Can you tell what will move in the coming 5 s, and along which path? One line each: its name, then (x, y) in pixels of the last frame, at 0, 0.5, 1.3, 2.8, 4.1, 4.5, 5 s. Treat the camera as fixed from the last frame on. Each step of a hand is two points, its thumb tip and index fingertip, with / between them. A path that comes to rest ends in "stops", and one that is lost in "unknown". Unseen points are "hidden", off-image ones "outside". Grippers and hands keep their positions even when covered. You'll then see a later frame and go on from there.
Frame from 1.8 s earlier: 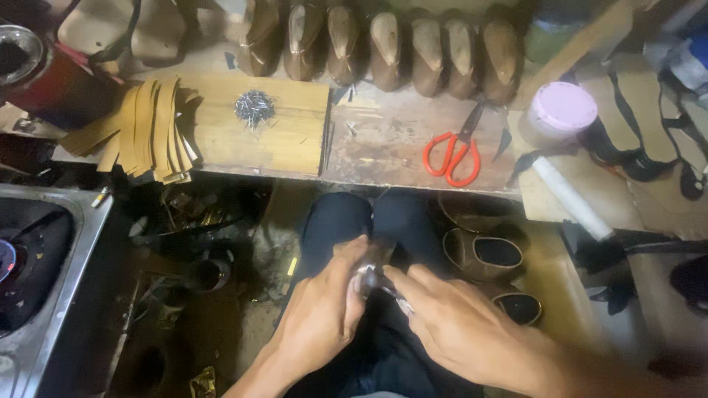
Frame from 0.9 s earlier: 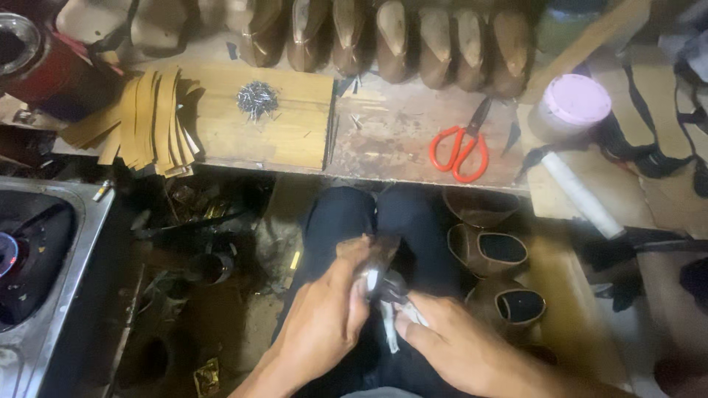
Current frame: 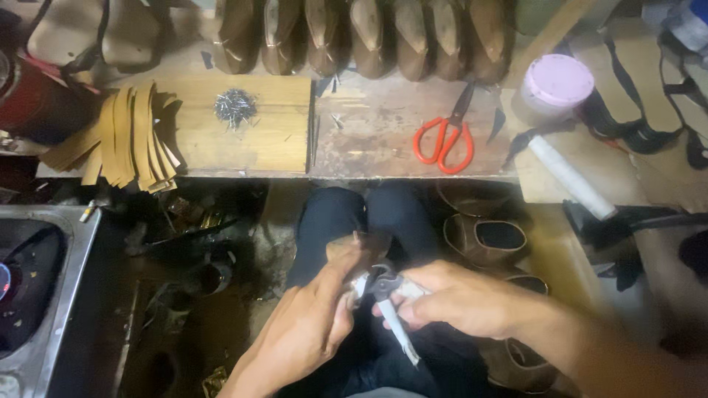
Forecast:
brown leather shoe on a last: (361, 261) (359, 260) (356, 261) (357, 271) (348, 268) (343, 263) (352, 264)
pincers with white-wrapped handles: (394, 301) (390, 294) (374, 298) (377, 320) (372, 321) (358, 304) (380, 320)
left hand: (348, 302)/(353, 250) (348, 301)/(357, 240) (343, 276)/(348, 244) (350, 309)/(351, 269) (335, 298)/(336, 276) (317, 268)/(327, 254) (340, 286)/(342, 266)
right hand: (404, 322)/(378, 317) (405, 313)/(384, 269) (377, 310)/(374, 274) (382, 339)/(376, 298) (368, 330)/(376, 326) (356, 311)/(360, 314) (386, 335)/(374, 324)

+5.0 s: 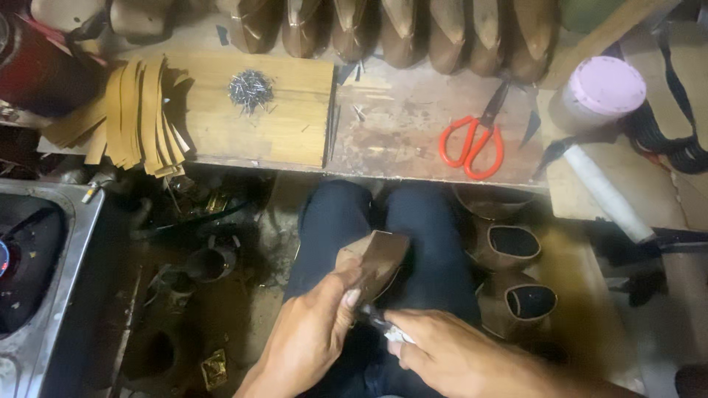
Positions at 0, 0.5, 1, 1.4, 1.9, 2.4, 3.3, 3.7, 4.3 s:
brown leather shoe on a last: (367, 272) (340, 320) (338, 314) (344, 285) (388, 280) (389, 277) (387, 278) (386, 270) (389, 271)
pincers with white-wrapped handles: (391, 329) (430, 248) (319, 102) (396, 115) stops
hammer with white handle: (602, 188) (602, 188) (602, 188) (602, 188) (593, 187) (538, 287) (436, 271) (438, 258) (539, 216)
left hand: (353, 295)/(356, 273) (324, 311)/(339, 295) (317, 307)/(336, 299) (339, 246)/(338, 243) (396, 205)/(397, 210) (403, 201)/(404, 209) (401, 203)/(404, 211) (380, 185)/(404, 208) (381, 186)/(403, 210)
right hand: (397, 348)/(384, 334) (432, 261)/(414, 234) (332, 112)/(320, 94) (400, 130)/(410, 99) (562, 188)/(579, 156) (510, 275)/(526, 245) (434, 284)/(446, 266) (428, 263)/(438, 239) (494, 227)/(491, 192)

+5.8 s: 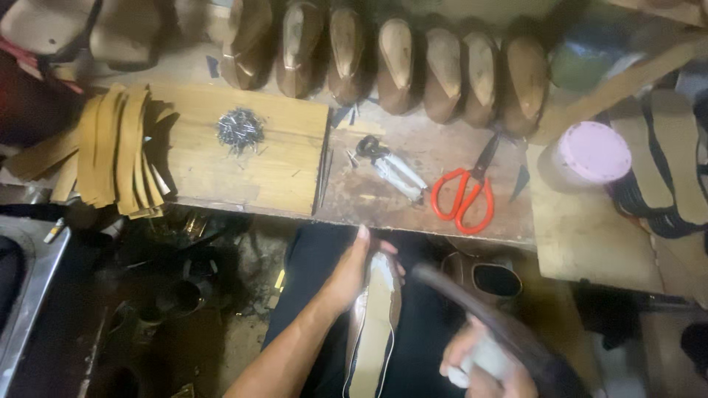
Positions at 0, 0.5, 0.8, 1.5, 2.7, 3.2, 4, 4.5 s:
brown leather shoe on a last: (374, 326) (391, 365) (407, 384) (375, 397) (363, 341) (377, 335) (384, 379) (383, 378)
hammer with white handle: (489, 356) (525, 339) outside outside (612, 276) stops
left hand: (361, 230)/(393, 254) (406, 316)/(412, 306) (420, 365)/(425, 337) (373, 381)/(383, 349) (305, 280)/(347, 270) (332, 273)/(379, 256) (360, 360)/(371, 292) outside/(386, 303)
right hand: (444, 336)/(435, 324) (503, 352)/(510, 314) outside/(478, 360) outside/(468, 357) (393, 351)/(389, 324) (372, 354)/(374, 325) (392, 384)/(400, 320) (408, 374)/(399, 303)

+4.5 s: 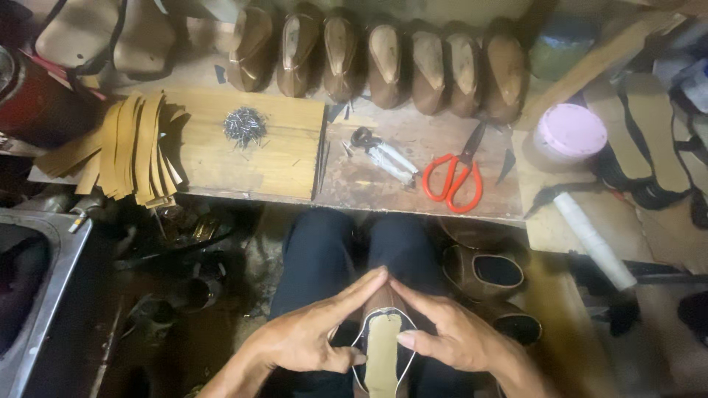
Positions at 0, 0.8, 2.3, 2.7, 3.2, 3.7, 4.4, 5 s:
brown leather shoe on a last: (383, 345) (401, 353) (413, 360) (378, 332) (374, 339) (371, 336) (358, 329) (367, 339)
pincers with white-wrapped handles: (385, 156) (385, 156) (385, 156) (385, 156) (385, 156) (383, 155) (438, 286) (424, 318)
left hand: (353, 366)/(381, 272) (415, 348)/(414, 275) (421, 317)/(435, 284) (386, 308)/(382, 247) (384, 311)/(377, 265) (380, 310)/(372, 260) (366, 306)/(353, 254) (380, 315)/(372, 259)
right hand: (406, 341)/(396, 280) (431, 320)/(426, 296) (443, 322)/(447, 308) (547, 220)/(560, 206) (542, 207)/(552, 193) (401, 181)/(404, 161) (443, 306)/(431, 280) (417, 331)/(411, 327)

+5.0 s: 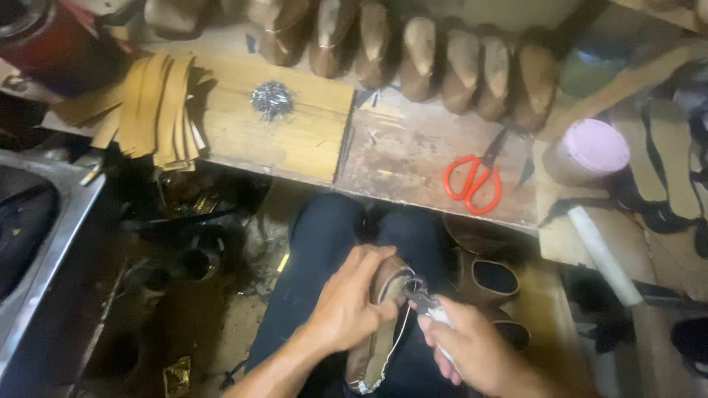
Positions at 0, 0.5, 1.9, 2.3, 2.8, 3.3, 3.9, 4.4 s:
brown leather shoe on a last: (377, 325) (367, 313) (410, 326) (420, 337) (383, 317) (396, 322) (403, 319) (387, 323)
pincers with white-wrapped handles: (431, 312) (446, 249) (487, 345) (503, 347) (429, 308) (454, 318) (463, 327) (437, 310)
left hand: (393, 304)/(389, 248) (381, 287)/(371, 241) (415, 346)/(422, 277) (424, 354)/(433, 283) (397, 300)/(397, 244) (410, 309)/(413, 253) (416, 321)/(424, 259) (402, 304)/(403, 250)
right hand: (424, 324)/(417, 320) (444, 269)/(449, 270) (492, 369)/(472, 372) (499, 369)/(500, 381) (416, 315)/(414, 293) (455, 328)/(441, 316) (457, 332)/(454, 331) (433, 321)/(423, 299)

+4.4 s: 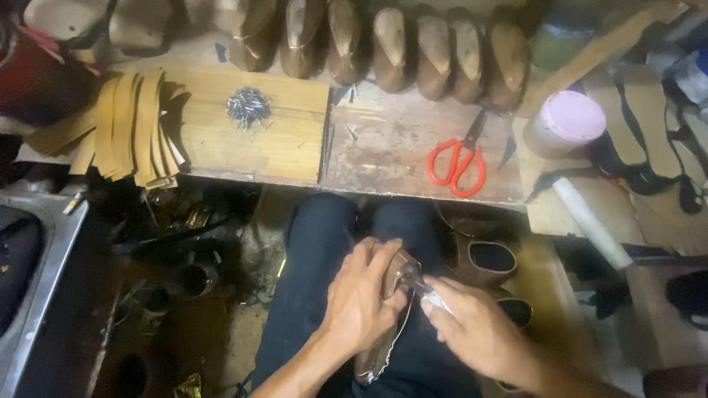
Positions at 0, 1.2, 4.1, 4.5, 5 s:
brown leather shoe on a last: (386, 315) (395, 310) outside outside (221, 238)
pincers with white-wrapped handles: (431, 296) (444, 330) (404, 306) (401, 307) (404, 314)
left hand: (399, 295)/(394, 242) (401, 302)/(403, 259) outside outside (188, 295)/(178, 246)
right hand: (430, 308)/(419, 287) (441, 337)/(425, 336) (391, 307)/(392, 294) (386, 303)/(388, 290) (397, 321)/(398, 304)

